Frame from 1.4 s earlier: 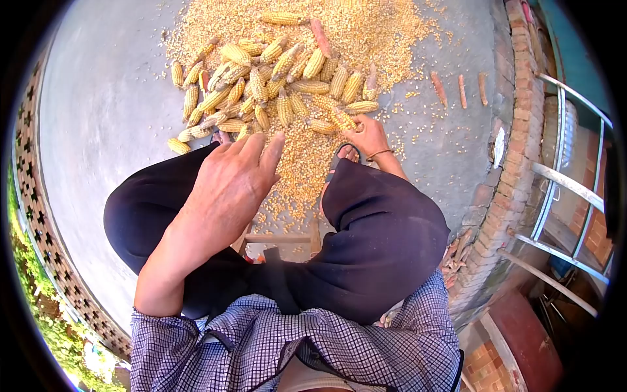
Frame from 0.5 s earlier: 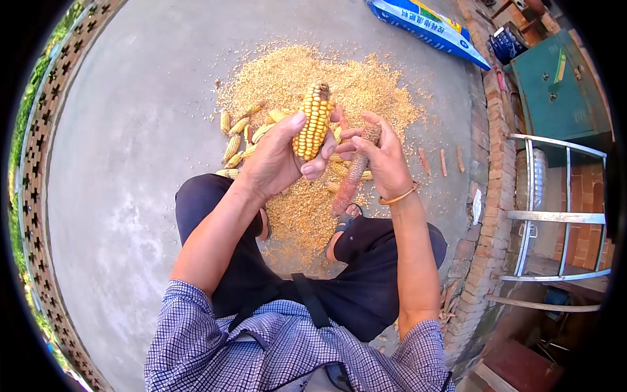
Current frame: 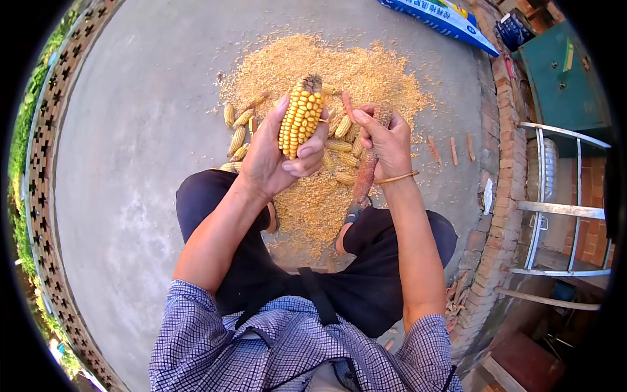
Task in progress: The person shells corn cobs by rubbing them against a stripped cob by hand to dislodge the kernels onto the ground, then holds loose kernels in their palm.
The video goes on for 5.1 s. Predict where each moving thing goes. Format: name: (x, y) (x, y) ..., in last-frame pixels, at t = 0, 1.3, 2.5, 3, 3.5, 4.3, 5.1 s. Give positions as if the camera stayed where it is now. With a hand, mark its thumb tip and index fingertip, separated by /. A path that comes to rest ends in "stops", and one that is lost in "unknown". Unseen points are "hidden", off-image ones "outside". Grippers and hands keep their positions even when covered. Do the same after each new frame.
yellow ear of corn: (301, 117) (328, 136) (326, 133) (329, 145) (314, 148) (322, 167) (327, 171)
stripped reddish corn cob: (371, 155) (359, 154) (364, 157) (369, 155) (489, 227) (481, 205) (385, 176)
left hand: (284, 96)/(330, 114) (311, 115)/(345, 129) (334, 146)/(328, 121) (332, 130)/(344, 131) (297, 113)/(343, 132) (311, 128)/(340, 162) (317, 135)/(351, 160)
right hand: (357, 112)/(363, 110) (356, 117)/(346, 103) (345, 131)/(343, 122) (352, 127)/(351, 128) (482, 221)/(483, 225) (467, 186)/(471, 186) (348, 164)/(356, 153)

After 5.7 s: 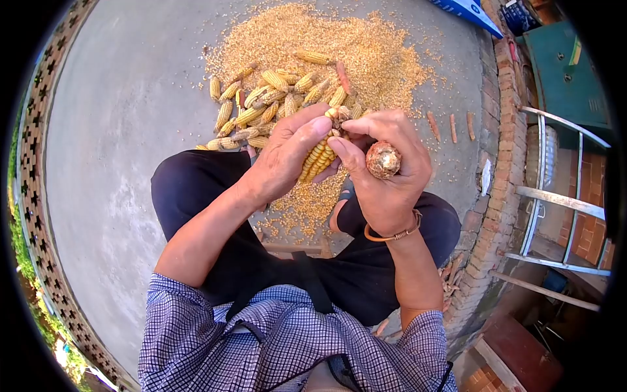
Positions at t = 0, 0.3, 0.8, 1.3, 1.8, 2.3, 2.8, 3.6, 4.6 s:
yellow ear of corn: (319, 152) (324, 153) (328, 150) (309, 136) (311, 129) (299, 125) (297, 127) (323, 142) (341, 119)
stripped reddish corn cob: (380, 162) (376, 160) (417, 144) (463, 324) (486, 258) (379, 126) (366, 133) (364, 119) (362, 147)
left hand: (326, 115)/(349, 127) (335, 114)/(351, 133) (326, 107)/(354, 143) (301, 84)/(355, 114) (308, 86)/(363, 106) (275, 68)/(342, 87) (279, 75)/(327, 120) (330, 101)/(347, 123) (350, 138)/(340, 130)
right hand: (335, 144)/(350, 125) (342, 138)/(350, 123) (385, 125)/(385, 122) (474, 303)/(475, 306) (513, 230)/(512, 226) (366, 70)/(360, 71) (357, 89)/(350, 80) (335, 98)/(337, 98) (364, 90)/(351, 91)

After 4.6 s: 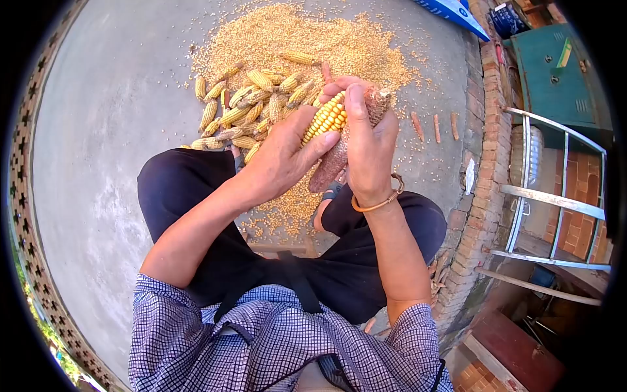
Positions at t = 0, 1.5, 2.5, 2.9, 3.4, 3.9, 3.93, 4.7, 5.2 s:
stripped reddish corn cob: (346, 144) (340, 142) (359, 130) (347, 139) (354, 133) (361, 118) (361, 117) (356, 128) (345, 128)
left hand: (334, 136)/(324, 129) (326, 117)/(333, 119) (335, 112)/(343, 116) (335, 124)/(328, 99) (326, 107)/(334, 117) (336, 124)/(329, 131) (334, 123)/(329, 132) (339, 122)/(343, 107) (309, 97)/(317, 107)
right hand: (349, 89)/(336, 90) (334, 87)/(339, 86) (354, 78)/(351, 84) (336, 85)/(343, 83) (354, 77)/(345, 85) (348, 85)/(340, 89) (348, 84)/(340, 89) (350, 80)/(339, 90) (351, 74)/(334, 78)

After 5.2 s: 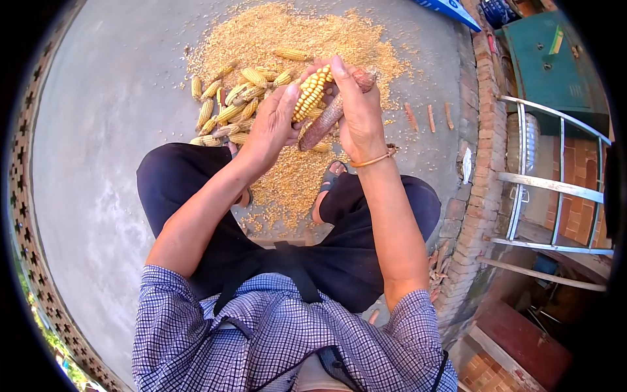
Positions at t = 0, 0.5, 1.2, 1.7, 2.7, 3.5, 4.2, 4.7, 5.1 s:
yellow ear of corn: (311, 94) (322, 106) (322, 95) (329, 98) (318, 91) (320, 93) (317, 102) (330, 108) (325, 103)
stripped reddish corn cob: (334, 111) (352, 98) (347, 97) (348, 115) (340, 108) (345, 97) (340, 103) (355, 108) (348, 112)
left hand: (299, 84)/(307, 94) (316, 91)/(328, 88) (313, 78)/(325, 75) (327, 98)/(327, 85) (317, 96)/(324, 93) (324, 101)/(326, 113) (321, 103)/(322, 117) (324, 103)/(333, 121) (324, 105)/(325, 112)
right hand: (337, 60)/(321, 65) (333, 66)/(331, 72) (336, 58)/(330, 65) (346, 64)/(338, 70) (329, 68)/(335, 71) (332, 68)/(336, 78) (326, 61)/(327, 70) (354, 60)/(347, 69) (354, 56)/(342, 66)

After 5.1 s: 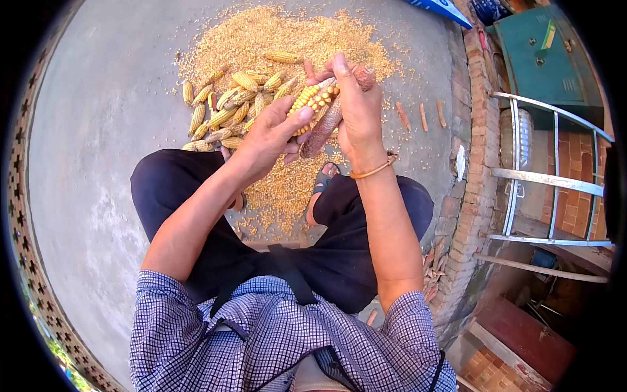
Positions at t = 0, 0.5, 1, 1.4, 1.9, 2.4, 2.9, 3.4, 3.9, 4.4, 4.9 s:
yellow ear of corn: (312, 105) (320, 114) (323, 115) (309, 102) (302, 92) (305, 101) (285, 96) (293, 101) (302, 107) (319, 122) (308, 110)
stripped reddish corn cob: (334, 114) (356, 108) (358, 104) (324, 117) (318, 116) (319, 114) (320, 105) (321, 91) (341, 107) (353, 112) (323, 126)
left hand: (310, 107)/(312, 114) (328, 126)/(317, 125) (315, 113)/(322, 132) (313, 110)/(301, 102) (295, 95)/(298, 82) (295, 91)/(312, 115) (272, 79)/(296, 106) (305, 112)/(309, 127) (289, 90)/(311, 117) (315, 112)/(322, 129) (298, 99)/(308, 114)
right hand: (339, 57)/(327, 68) (351, 63)/(342, 74) (349, 62)/(342, 71) (329, 61)/(314, 73) (317, 64)/(306, 67) (321, 62)/(316, 75) (298, 70)/(312, 58) (292, 73)/(313, 84) (329, 64)/(330, 69) (341, 63)/(339, 85) (328, 68)/(313, 69)

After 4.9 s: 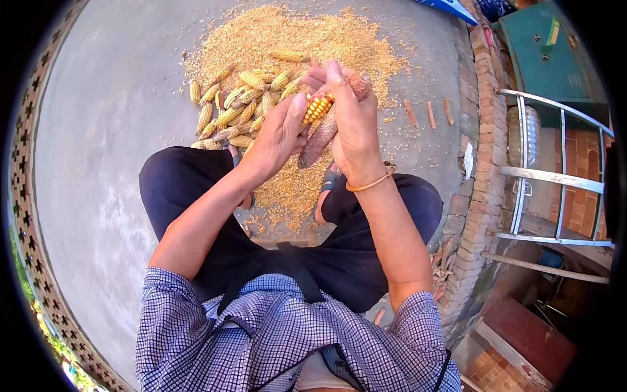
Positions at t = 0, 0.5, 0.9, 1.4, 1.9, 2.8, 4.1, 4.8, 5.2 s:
yellow ear of corn: (315, 108) (314, 109) hidden hidden hidden hidden hidden (298, 98) (291, 80)
stripped reddish corn cob: (330, 123) (334, 112) (318, 120) (325, 116) (316, 113) (321, 111) (317, 120) (330, 113) (308, 129)
left hand: (305, 97)/(316, 112) (310, 92)/(324, 89) (311, 95)/(316, 90) (309, 95)/(314, 78) (303, 91)/(309, 84) (314, 106)/(310, 84) (303, 90)/(307, 91) (287, 76)/(309, 97) (287, 81)/(290, 77)
right hand: (335, 65)/(320, 66) (324, 71)/(323, 70) (309, 64)/(310, 64) (320, 65)/(323, 79) (303, 64)/(308, 64) (306, 68)/(316, 78) (301, 67)/(297, 69) (316, 69)/(315, 68) (312, 81)/(306, 72)

